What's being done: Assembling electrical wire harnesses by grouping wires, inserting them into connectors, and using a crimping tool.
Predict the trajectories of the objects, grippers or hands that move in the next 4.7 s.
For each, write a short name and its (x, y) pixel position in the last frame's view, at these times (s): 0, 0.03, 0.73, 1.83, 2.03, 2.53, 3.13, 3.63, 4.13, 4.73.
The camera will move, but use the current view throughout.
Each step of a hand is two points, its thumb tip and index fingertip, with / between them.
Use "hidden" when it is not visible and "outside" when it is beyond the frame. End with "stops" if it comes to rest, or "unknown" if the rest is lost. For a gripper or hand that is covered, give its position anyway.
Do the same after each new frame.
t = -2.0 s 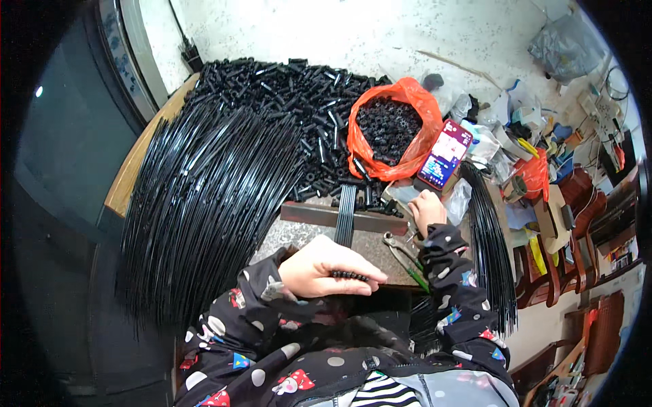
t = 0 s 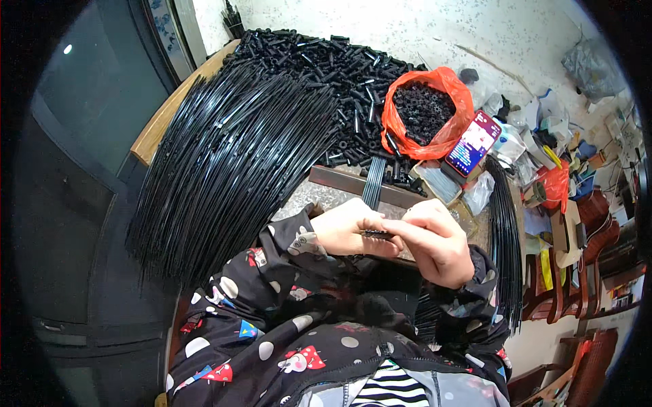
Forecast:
bundle of thin black ribs: (371, 201) (370, 201) (354, 264) (345, 267) (348, 266) (349, 268) (348, 267) (347, 267) (349, 267) (344, 275)
thin silver wire: hidden hidden (324, 351) hidden hidden (347, 338) (340, 340) (334, 342) (345, 318) (335, 339)
thin silver wire: hidden hidden hidden hidden hidden hidden hidden hidden (426, 182) (366, 186)
left hand: (391, 253)/(398, 237) (391, 255)/(397, 240) (359, 270)/(374, 225) (348, 283)/(363, 238) (351, 283)/(367, 237) (351, 280)/(367, 235) (350, 283)/(366, 236) (350, 279)/(365, 236) (349, 280)/(366, 235) (347, 283)/(361, 244)
right hand: (406, 243)/(390, 214) (406, 244)/(389, 213) (364, 338)/(348, 328) (391, 195)/(385, 189) (393, 197)/(388, 191) (386, 187)/(387, 183) (404, 194)/(396, 186) (393, 190)/(391, 187) (436, 187)/(438, 185) (393, 198)/(386, 189)

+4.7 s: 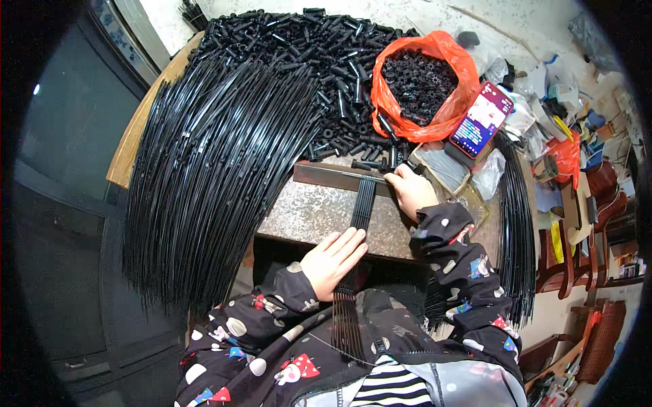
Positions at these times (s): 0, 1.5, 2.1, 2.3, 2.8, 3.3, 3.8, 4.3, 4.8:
bundle of thin black ribs: (346, 282) (350, 278) (359, 272) (358, 286) (413, 343) (304, 226) (415, 269) (358, 304) (367, 292)
thin silver wire: (341, 351) (378, 345) (398, 262) hidden hidden hidden hidden hidden hidden
thin silver wire: (365, 176) (381, 175) hidden hidden hidden hidden hidden hidden (388, 234)
left hand: (350, 289)/(363, 246) (346, 288)/(367, 243) (363, 294)/(367, 244) (362, 295)/(372, 249) (374, 297)/(395, 283) (300, 209)/(329, 220) (400, 293)/(408, 235) (385, 266)/(411, 245) (365, 114)/(353, 111)
right hand: (397, 187)/(388, 177) (409, 177)/(402, 173) (389, 183)/(388, 150) (377, 311)/(350, 263) unknown

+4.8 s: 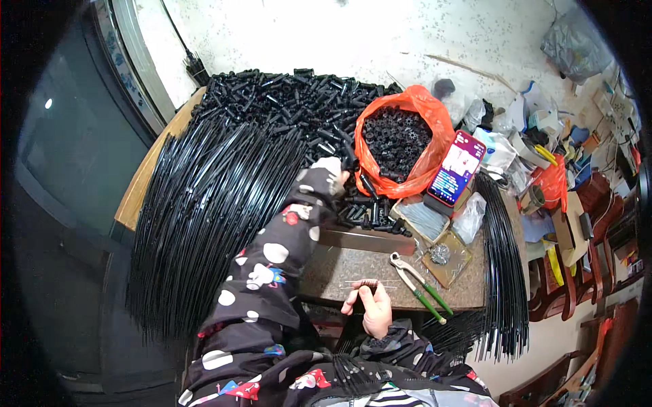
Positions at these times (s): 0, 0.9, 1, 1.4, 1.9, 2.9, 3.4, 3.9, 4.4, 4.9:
bundle of thin black ribs: (349, 336) (337, 359) (346, 356) (334, 372) (331, 370) stops
long black plastic sleeve connector: hidden hidden (327, 202) (293, 265) (299, 297) (300, 293) (302, 293) (300, 291) (300, 292) (313, 310)
thin silver wire: (367, 284) (382, 287) (384, 288) (361, 300) (353, 297) (352, 299) (350, 300) (349, 298) (349, 299) (345, 301)
left hand: (345, 173)/(334, 171) (323, 207)/(312, 201) (333, 213)/(322, 207) (313, 262)/(317, 263) (324, 302)/(331, 294) (325, 305)/(331, 293) (327, 304)/(333, 292) (325, 302)/(331, 290) (327, 302)/(332, 288) (337, 315)/(336, 297)
right hand: (363, 288)/(356, 286) (369, 292)/(365, 290) (377, 293)/(374, 290) (352, 305)/(351, 300) (354, 301)/(353, 297) (343, 306)/(350, 298) stops

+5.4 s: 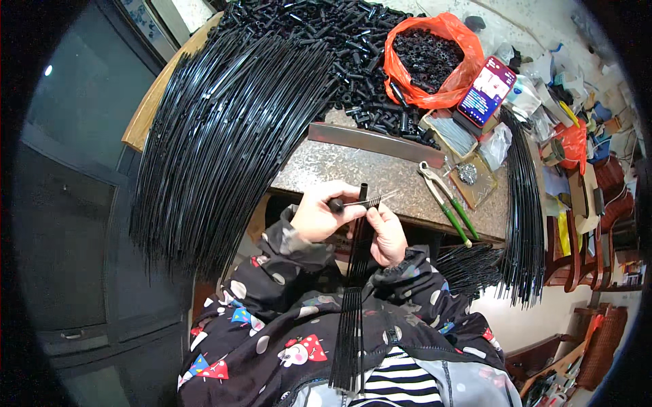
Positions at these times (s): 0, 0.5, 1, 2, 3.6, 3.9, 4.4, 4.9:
bundle of thin black ribs: (354, 286) (353, 290) (355, 292) (356, 295) (351, 301) (350, 297) (352, 297) (364, 302)
short black plastic hub: (363, 195) (351, 215) (354, 215) (362, 214) (346, 224) (350, 222) hidden hidden
long black plastic sleeve connector: (335, 206) (319, 205) (321, 204) (363, 183) (375, 203) (383, 204) (386, 206) (396, 262)
thin silver wire: (372, 200) (355, 220) (358, 220) (376, 209) (369, 222) (380, 225) (379, 225) hidden
left hand: (361, 214)/(361, 199) (345, 222)/(347, 216) (345, 225)/(345, 218) (367, 187)/(374, 171) (366, 239)/(366, 204) (369, 238)/(372, 214) (370, 236)/(375, 212) (370, 272)/(373, 256)
right hand: (374, 210)/(361, 207) (361, 222)/(344, 218) (360, 225)/(347, 221) (365, 221)/(361, 222) (375, 229)/(365, 222) (383, 231)/(368, 216) (388, 235)/(369, 219) (378, 264)/(368, 252)

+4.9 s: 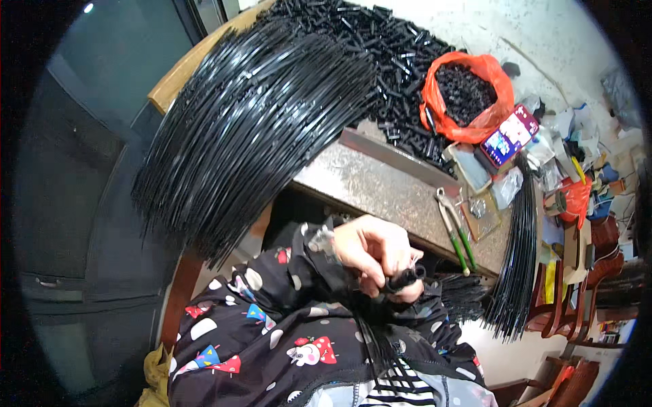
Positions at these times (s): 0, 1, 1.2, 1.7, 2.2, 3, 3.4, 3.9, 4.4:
bundle of thin black ribs: (369, 310) (364, 246) (360, 250) (376, 229) (366, 225) (369, 215) (388, 218) (385, 200) (371, 186)
green-handled pincers: (453, 229) (453, 229) (453, 229) (453, 229) (453, 229) (453, 229) (453, 229) (427, 233) (431, 246)
long black plastic sleeve connector: (405, 278) (389, 223) (376, 233) (391, 203) (378, 197) (376, 197) (396, 207) (400, 183) (389, 173)
left hand: (383, 282)/(389, 268) (380, 253)/(385, 230) (368, 261)/(380, 238) (397, 244)/(395, 230) (385, 233)/(380, 228) (389, 222)/(389, 214) (412, 233)/(409, 221) (411, 243)/(422, 174) (416, 260)/(390, 134)
right hand: (386, 277)/(378, 264) (379, 252)/(387, 243) (373, 259)/(383, 245) (385, 239)/(399, 224) (409, 219)/(419, 222) (383, 228)/(394, 209) (440, 256)/(457, 238) (422, 273)/(425, 254) (452, 300)/(462, 285)

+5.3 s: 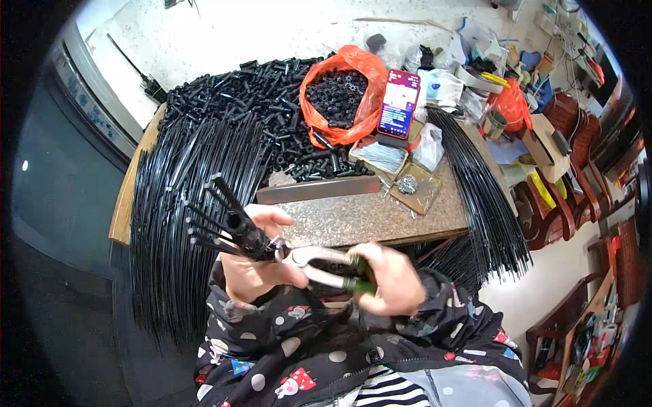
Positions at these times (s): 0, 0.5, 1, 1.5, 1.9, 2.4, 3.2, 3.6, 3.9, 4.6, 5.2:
bundle of thin black ribs: (239, 234) (240, 231) (247, 224) (274, 227) (253, 226) (251, 247) (228, 250) (228, 245) (214, 248) (193, 243) (239, 253)
green-handled pincers: (334, 269) (332, 276) (334, 267) (336, 278) (328, 280) (335, 279) (348, 236) (339, 243) (322, 259) (320, 270) (335, 299)
long black plastic sleeve connector: (244, 230) (246, 225) (256, 217) (283, 211) (253, 211) (257, 235) (233, 242) (237, 232) (221, 235) (204, 237) (250, 244)
thin silver wire: (277, 247) (282, 245) (285, 237) (288, 236) (290, 234) hidden hidden hidden hidden hidden hidden
left hand: (305, 284)/(277, 217) (305, 275)/(285, 214) (309, 278)/(294, 216) (317, 267)/(302, 228) (312, 249)/(295, 230) (312, 255)/(291, 230) (268, 266)/(260, 250) (251, 272)/(259, 241) (233, 275)/(249, 248) (226, 248)/(239, 231) (291, 320)/(265, 236)
right hand: (360, 293)/(348, 259) (352, 310)/(338, 273) (359, 296)/(348, 261) (357, 308)/(328, 277) (332, 318)/(330, 315) (342, 304)/(337, 295) (375, 293)/(368, 275) (390, 263)/(375, 256) (386, 285)/(363, 270) (363, 289)/(347, 271) (361, 334)/(356, 341)

